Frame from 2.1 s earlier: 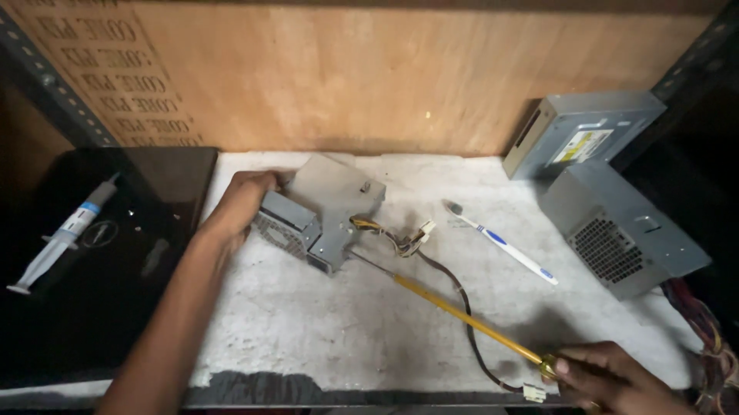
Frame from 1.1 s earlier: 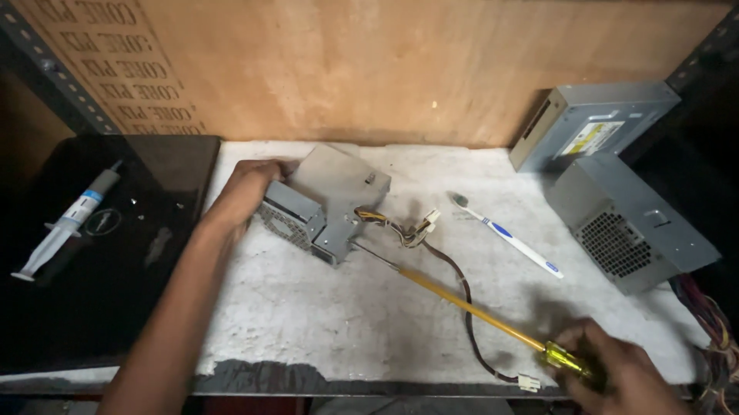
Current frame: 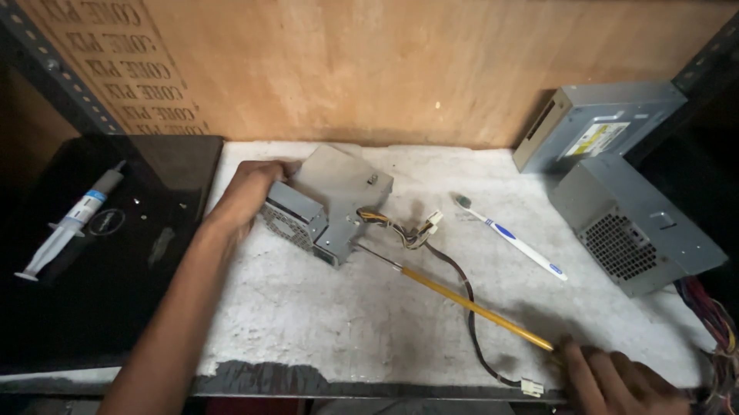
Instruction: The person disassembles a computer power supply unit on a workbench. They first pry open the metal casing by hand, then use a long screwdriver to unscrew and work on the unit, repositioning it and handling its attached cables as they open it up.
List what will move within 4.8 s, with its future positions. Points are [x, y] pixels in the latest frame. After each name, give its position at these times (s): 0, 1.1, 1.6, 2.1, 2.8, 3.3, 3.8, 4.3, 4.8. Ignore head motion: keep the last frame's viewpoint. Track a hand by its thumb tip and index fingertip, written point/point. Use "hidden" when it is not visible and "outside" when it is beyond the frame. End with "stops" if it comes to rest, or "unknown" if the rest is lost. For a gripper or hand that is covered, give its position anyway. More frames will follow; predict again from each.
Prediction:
right hand: [582, 376]/[574, 344] [561, 371]/[572, 349] [565, 371]/[564, 359] [592, 375]/[590, 345] [572, 372]/[580, 350] [566, 363]/[569, 340] [566, 360]/[576, 341] [563, 369]/[567, 360] [581, 376]/[590, 344]

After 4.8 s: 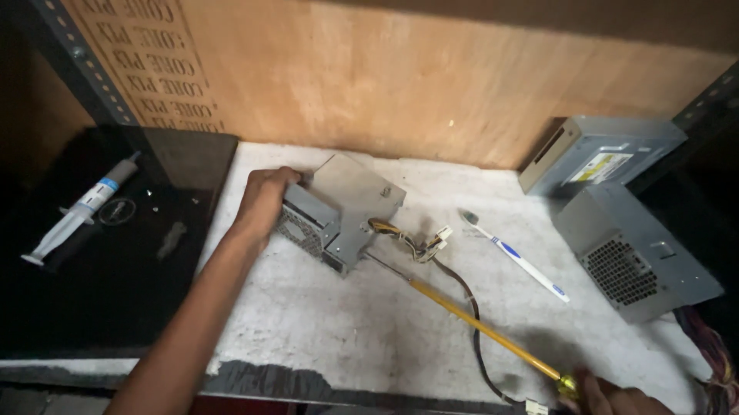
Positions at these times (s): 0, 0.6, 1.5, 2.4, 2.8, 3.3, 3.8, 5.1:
long yellow screwdriver: [487, 331] [483, 338] [482, 335] [483, 340] [482, 346] [492, 338] [484, 339] [492, 336]
right hand: [572, 402]/[582, 370] [581, 405]/[586, 391] [554, 382]/[555, 376] [555, 400]/[556, 381] [554, 398]/[552, 383] [580, 414]/[588, 405] [563, 404]/[567, 388] [573, 404]/[577, 393]

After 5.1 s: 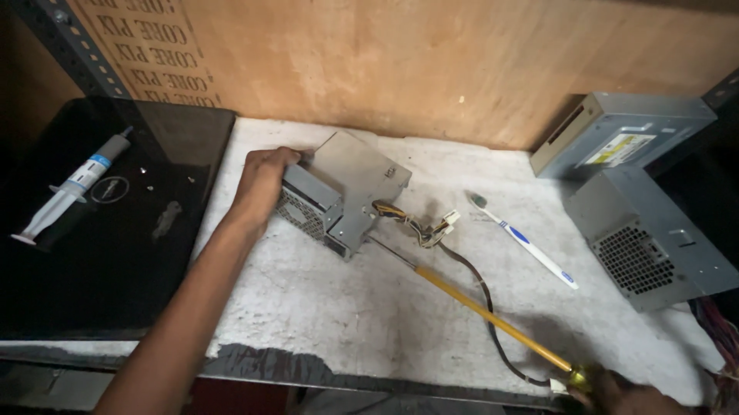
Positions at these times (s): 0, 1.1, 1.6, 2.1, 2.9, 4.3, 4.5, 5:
small grey power supply unit with cable: [345, 191] [345, 193] [365, 214] [400, 255] [395, 256] [402, 253] [402, 253] [406, 228]
long yellow screwdriver: [494, 319] [577, 280] [570, 259] stops
left hand: [291, 156]/[311, 161] [298, 150]/[281, 131] [346, 234]/[339, 177] [345, 270]/[347, 175] [338, 258]/[350, 181] [235, 231]/[249, 194] [288, 239]/[303, 188] [349, 248]/[354, 190]
right hand: [572, 386]/[577, 376] [628, 364]/[638, 348] [604, 340]/[624, 312] [453, 276]/[446, 227] [376, 283]/[381, 208] [430, 266]/[427, 237] [451, 332]/[433, 255] [483, 253]/[476, 212]

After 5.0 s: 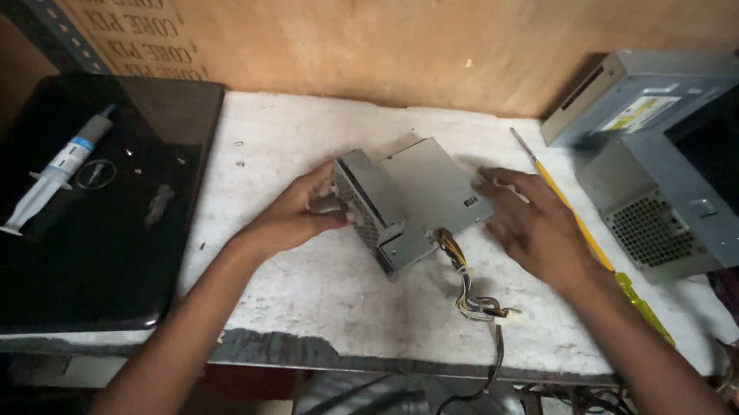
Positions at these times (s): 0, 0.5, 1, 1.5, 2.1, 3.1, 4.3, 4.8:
small grey power supply unit with cable: [410, 203] [402, 182] [400, 178] [400, 182] [400, 182] [400, 182] [400, 182] [399, 174]
long yellow screwdriver: [584, 229] [584, 229] [584, 229] [584, 229] [575, 237] [482, 290] [494, 287] [630, 324]
small metal screw: [240, 164] [240, 164] [240, 164] hidden hidden [331, 180] [324, 195] hidden
left hand: [350, 225]/[354, 165] [404, 232]/[367, 196] [395, 230]/[379, 194] [242, 182]/[257, 158] [224, 170]/[228, 158] [315, 185]/[317, 179] [338, 218]/[343, 202] [441, 220]/[419, 177]
right hand: [489, 227]/[482, 184] [512, 199]/[516, 175] [490, 225]/[496, 197] [486, 229]/[490, 201] [613, 325]/[638, 296] [559, 358]/[572, 339] [590, 355]/[585, 327] [675, 391]/[670, 377]

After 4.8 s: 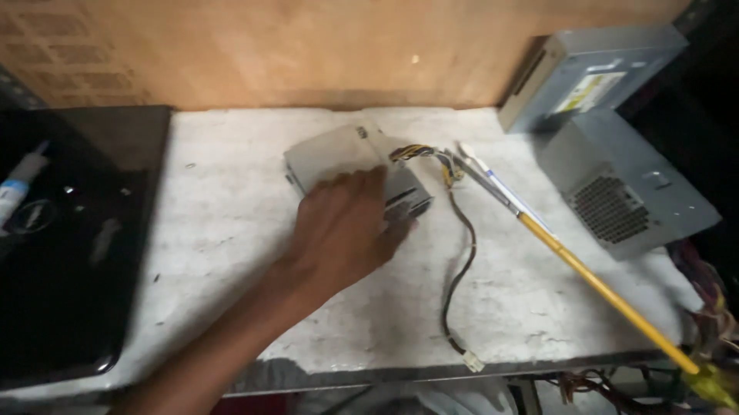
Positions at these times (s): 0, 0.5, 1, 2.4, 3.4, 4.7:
small grey power supply unit with cable: [356, 179] [350, 169] [350, 171] [349, 171] stops
long yellow screwdriver: [612, 296] [563, 310] [542, 305] [541, 309] [565, 294] [532, 285]
left hand: [403, 220]/[377, 179] [380, 172]/[356, 156] [380, 177]/[359, 164] [398, 199]/[375, 187] [414, 184]/[386, 167] [412, 180]/[388, 157]
right hand: [660, 357]/[655, 344] [637, 372]/[637, 360] [630, 363]/[639, 352] [616, 379]/[628, 365] [648, 366]/[639, 362] [598, 324]/[600, 318]

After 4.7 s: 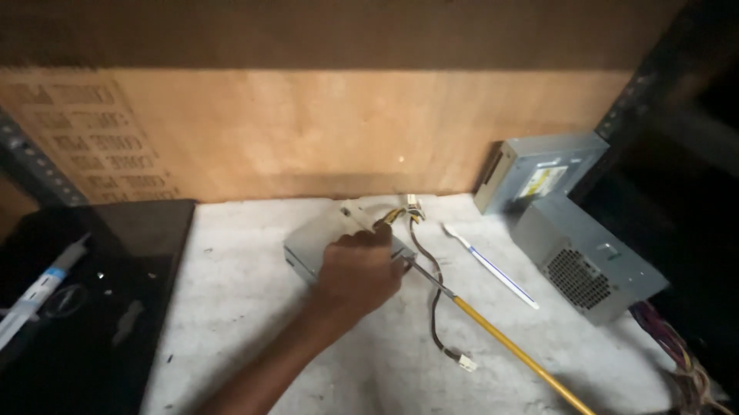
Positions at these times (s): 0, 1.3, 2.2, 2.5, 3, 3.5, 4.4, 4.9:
right hand: [599, 401]/[601, 395] [581, 406]/[588, 385] [579, 401]/[590, 381] [588, 405]/[592, 395] [576, 403]/[586, 380] [592, 407]/[590, 399] outside/[603, 389] [581, 408]/[572, 399]

